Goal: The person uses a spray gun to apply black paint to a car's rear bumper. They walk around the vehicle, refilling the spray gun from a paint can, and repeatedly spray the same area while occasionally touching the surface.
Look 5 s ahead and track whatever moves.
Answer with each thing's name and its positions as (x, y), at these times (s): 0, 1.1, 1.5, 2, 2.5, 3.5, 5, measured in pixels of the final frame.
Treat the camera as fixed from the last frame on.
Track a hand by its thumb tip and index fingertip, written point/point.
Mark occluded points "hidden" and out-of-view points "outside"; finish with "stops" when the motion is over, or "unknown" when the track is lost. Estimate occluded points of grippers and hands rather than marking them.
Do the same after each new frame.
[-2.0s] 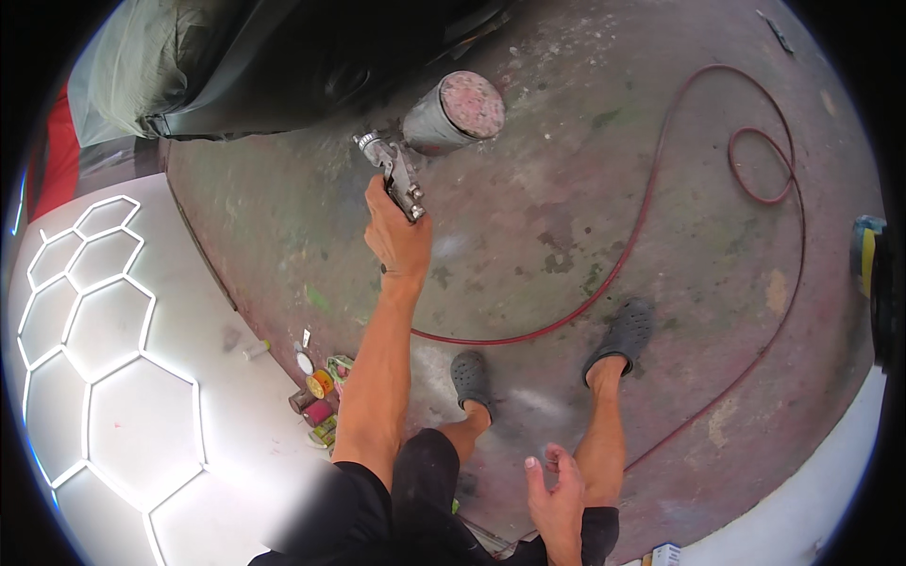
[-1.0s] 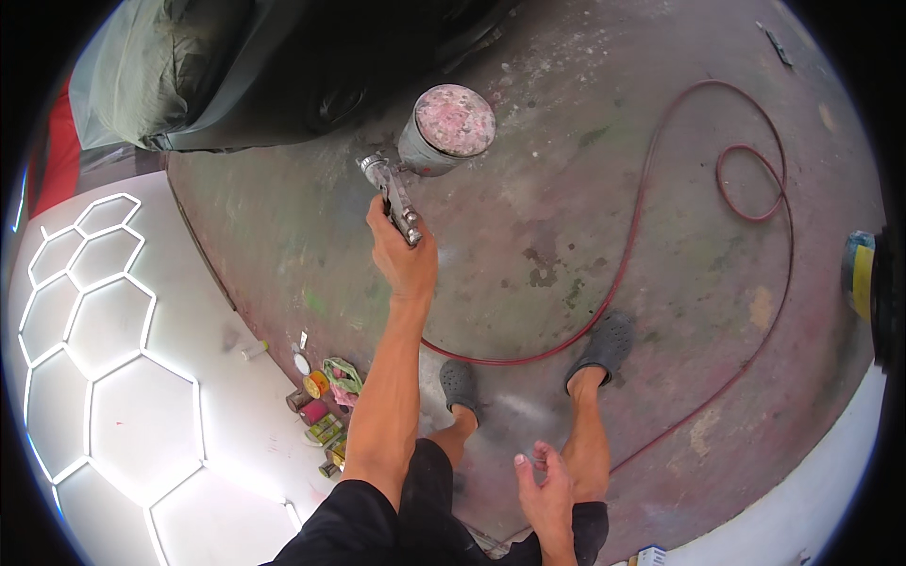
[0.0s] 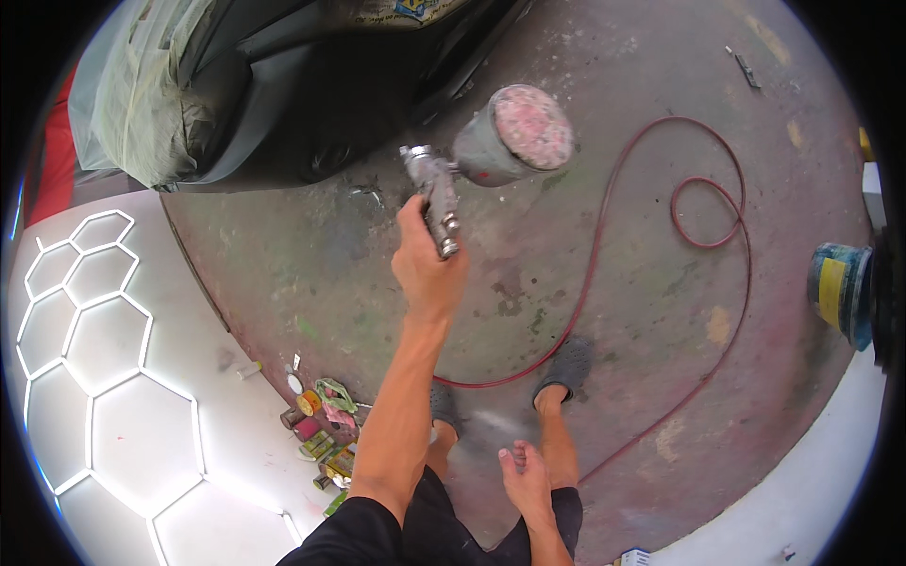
metal spray gun with paint cup: (464, 167) (469, 72) (603, 12) outside outside (357, 88) (331, 300)
red air hose: (590, 269) (584, 144) (669, 35) (727, 24) outside (445, 35) (545, 198)
left hand: (446, 230)/(420, 194) (589, 526)/(590, 461) (706, 475)/(693, 412) (759, 413)/(724, 357) (739, 428)/(716, 377) (746, 421)/(713, 368) (332, 316)/(339, 307)
right hand: (503, 453)/(517, 444) (431, 113)/(435, 157) (582, 21)/(576, 61) (641, 8)/(636, 34) (526, 8)/(519, 38) (327, 175)/(357, 163) (603, 474)/(661, 450)

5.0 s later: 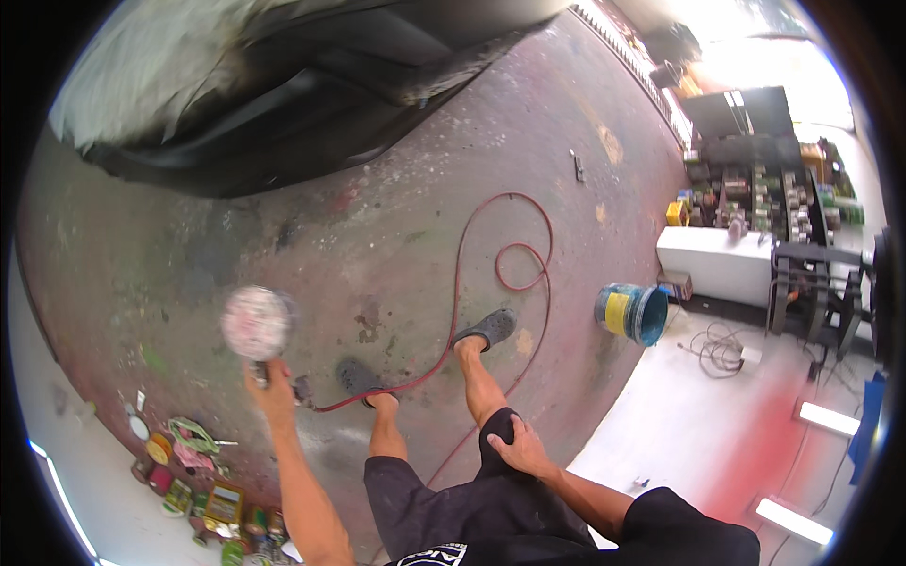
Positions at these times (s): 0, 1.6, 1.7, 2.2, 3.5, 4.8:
metal spray gun with paint cup: (259, 334) (594, 181) (604, 183) (616, 172) (616, 204) (685, 134)
red air hose: (457, 269) (584, 161) (575, 153) (564, 138) (585, 174) (668, 134)
small dark tool with white tip: (578, 167) (578, 167) (578, 167) (565, 167) (622, 205) hidden
left hand: (266, 350)/(264, 341) (594, 182)/(583, 164) (600, 183)/(588, 162) (613, 176)/(599, 155) (626, 208)/(604, 188) (689, 160)/(669, 132)
right hand: (493, 436)/(520, 416) (584, 195)/(585, 193) (575, 174)/(577, 170) (561, 168)/(563, 163) (617, 205)/(626, 209) (681, 135)/(669, 130)

